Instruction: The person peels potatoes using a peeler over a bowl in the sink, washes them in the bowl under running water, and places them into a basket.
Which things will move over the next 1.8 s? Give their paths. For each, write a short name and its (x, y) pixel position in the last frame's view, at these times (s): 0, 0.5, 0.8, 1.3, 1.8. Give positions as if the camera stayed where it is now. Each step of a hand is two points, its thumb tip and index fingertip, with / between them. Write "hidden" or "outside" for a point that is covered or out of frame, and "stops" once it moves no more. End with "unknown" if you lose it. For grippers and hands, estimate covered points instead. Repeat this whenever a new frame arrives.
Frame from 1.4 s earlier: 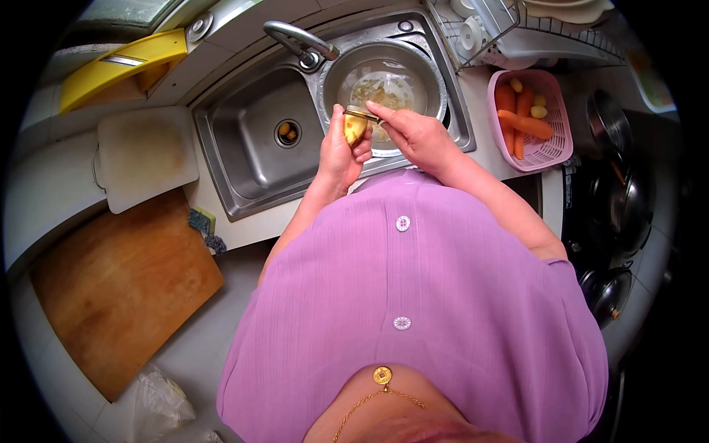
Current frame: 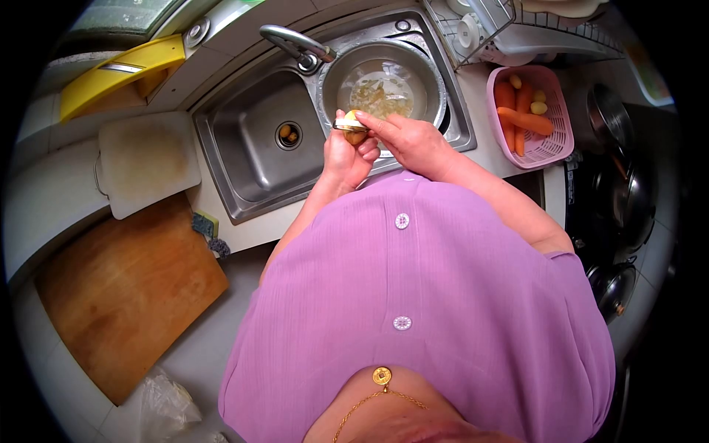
metal vegetable peeler: (356, 127) (362, 119) (383, 116) (374, 112) (356, 129)
right hand: (381, 142)/(359, 119) (383, 135)/(368, 108) (398, 129)/(389, 108) (377, 131)/(379, 121) (387, 139)/(359, 120)

